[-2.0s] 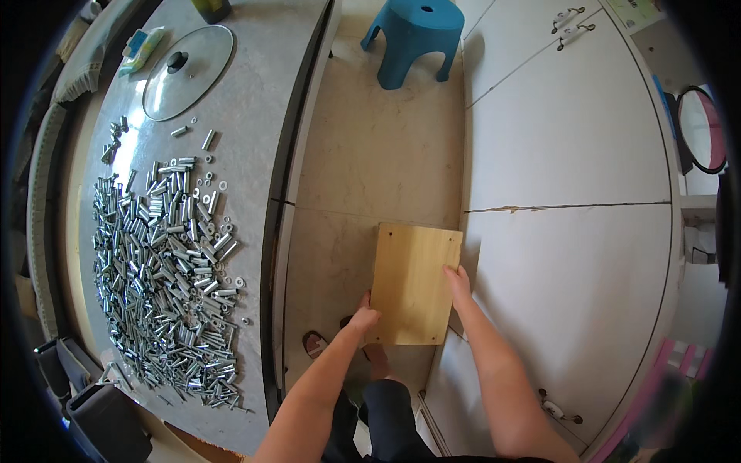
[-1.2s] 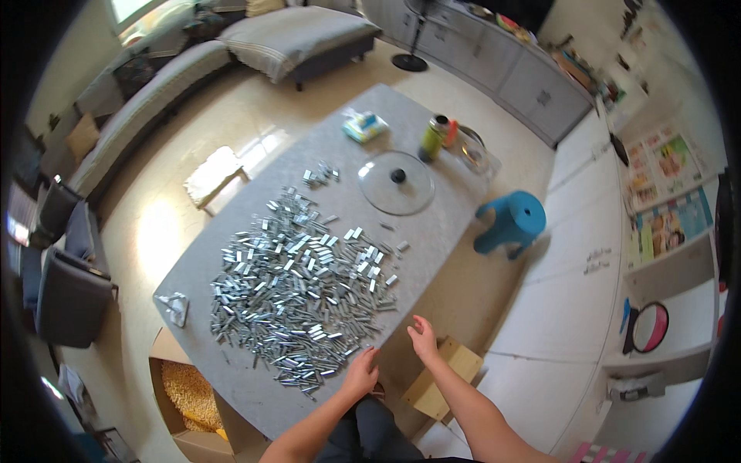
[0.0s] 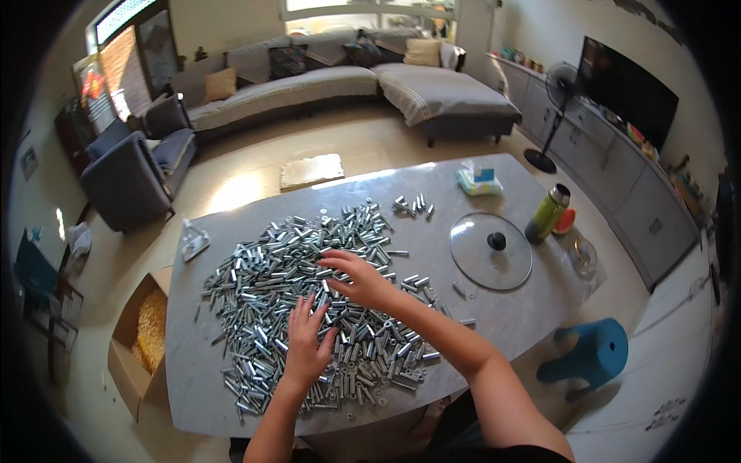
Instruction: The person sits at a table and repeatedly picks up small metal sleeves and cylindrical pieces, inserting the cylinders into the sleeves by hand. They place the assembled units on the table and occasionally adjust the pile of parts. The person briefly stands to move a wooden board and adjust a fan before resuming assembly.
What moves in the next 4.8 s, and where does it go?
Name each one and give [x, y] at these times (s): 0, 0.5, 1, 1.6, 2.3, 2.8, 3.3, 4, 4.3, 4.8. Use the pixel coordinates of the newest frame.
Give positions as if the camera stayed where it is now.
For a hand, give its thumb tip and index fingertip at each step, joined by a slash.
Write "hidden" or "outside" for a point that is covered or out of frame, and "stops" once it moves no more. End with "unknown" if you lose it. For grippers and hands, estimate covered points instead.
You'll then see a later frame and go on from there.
left hand: [334, 330]/[326, 308] [351, 397]/[307, 366] [378, 383]/[328, 352] [370, 360]/[324, 328] [379, 374]/[332, 337] [407, 363]/[376, 312] [417, 332]/[384, 281] [594, 259]/[570, 193] [638, 232]/[620, 176] [647, 183]/[630, 143]
right hand: [328, 280]/[321, 261] [405, 370]/[419, 328] unknown

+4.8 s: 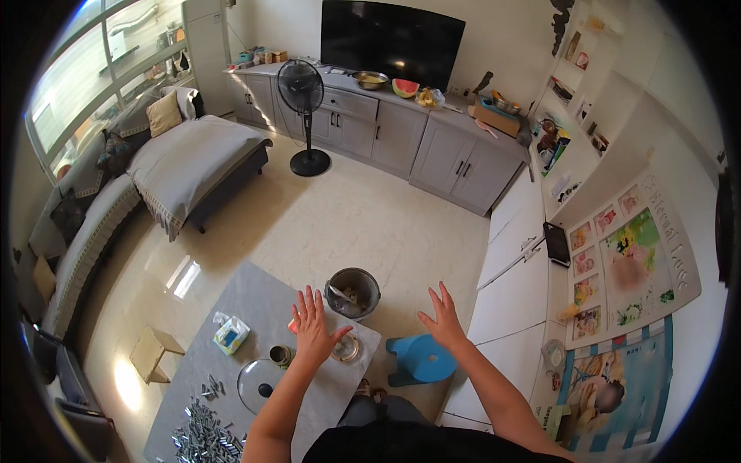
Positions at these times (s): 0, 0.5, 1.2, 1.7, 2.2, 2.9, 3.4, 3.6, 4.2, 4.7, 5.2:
left hand: [350, 329]/[316, 292] [333, 300]/[298, 269] [341, 219]/[304, 208] unknown
right hand: [420, 315]/[431, 290] [406, 280]/[414, 256] [375, 190]/[374, 175] [376, 137]/[373, 127] [356, 89]/[356, 81] [310, 86]/[324, 95] [300, 93]/[313, 96] [300, 88]/[307, 91] [302, 86]/[310, 90] stops

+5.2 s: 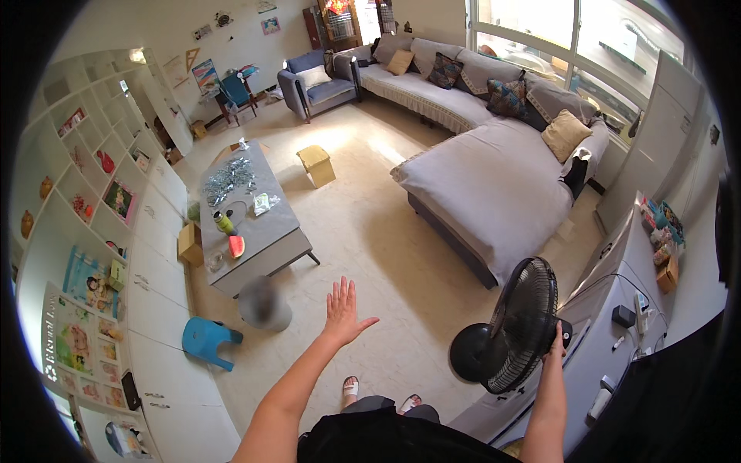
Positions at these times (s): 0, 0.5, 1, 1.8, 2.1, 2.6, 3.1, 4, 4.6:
black pedestal fan: [521, 328] [521, 330] [520, 329] [332, 252] stops
right hand: [561, 320]/[561, 345] [559, 322]/[559, 347] [558, 322]/[558, 351] [493, 269]/[511, 256] [338, 273]/[352, 256] [222, 265]/[229, 249] [193, 221]/[200, 209] unknown

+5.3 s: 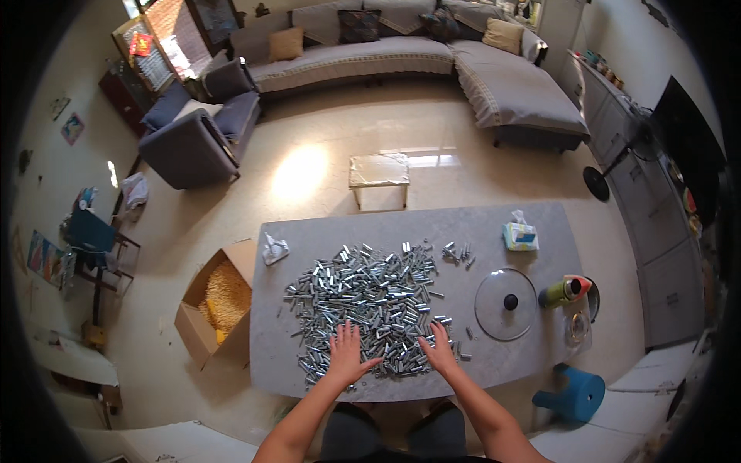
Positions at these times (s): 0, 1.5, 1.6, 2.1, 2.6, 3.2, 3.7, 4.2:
left hand: [382, 359]/[355, 325] [376, 385]/[353, 360] [375, 385]/[354, 360] [387, 376]/[382, 360] [392, 372]/[391, 366] [389, 371]/[392, 367] [379, 368]/[385, 366] [377, 365]/[383, 367]
right hand: [421, 339]/[433, 322] [443, 362]/[448, 348] [438, 364]/[443, 349] [415, 366]/[414, 361] [414, 366]/[413, 364] [395, 371]/[392, 366] [399, 358]/[397, 349] [397, 358]/[396, 353]

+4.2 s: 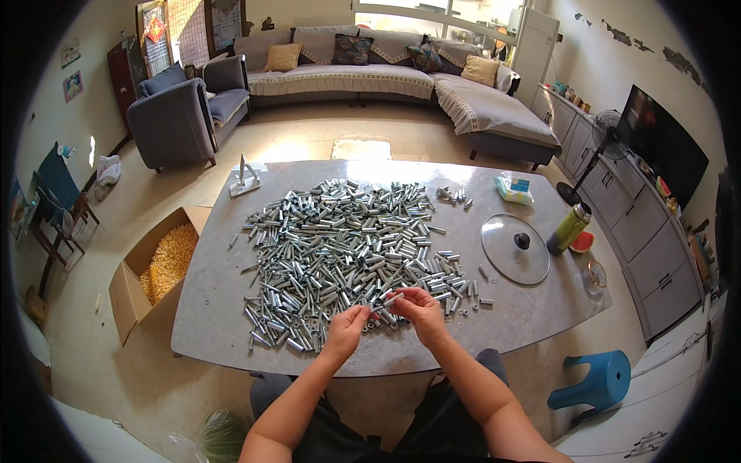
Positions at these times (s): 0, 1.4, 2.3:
metal bolt: [374, 308] [394, 321] [393, 332]
cylindrical metal sleeve: [393, 300] [398, 320] [401, 329]
small metal washer: hidden [446, 322] [414, 324]
left hand: [368, 308]/[376, 315] [384, 323]/[390, 321] [388, 330]/[394, 330]
right hand: [397, 299]/[395, 292] [446, 325]/[447, 320] [420, 323]/[415, 318]

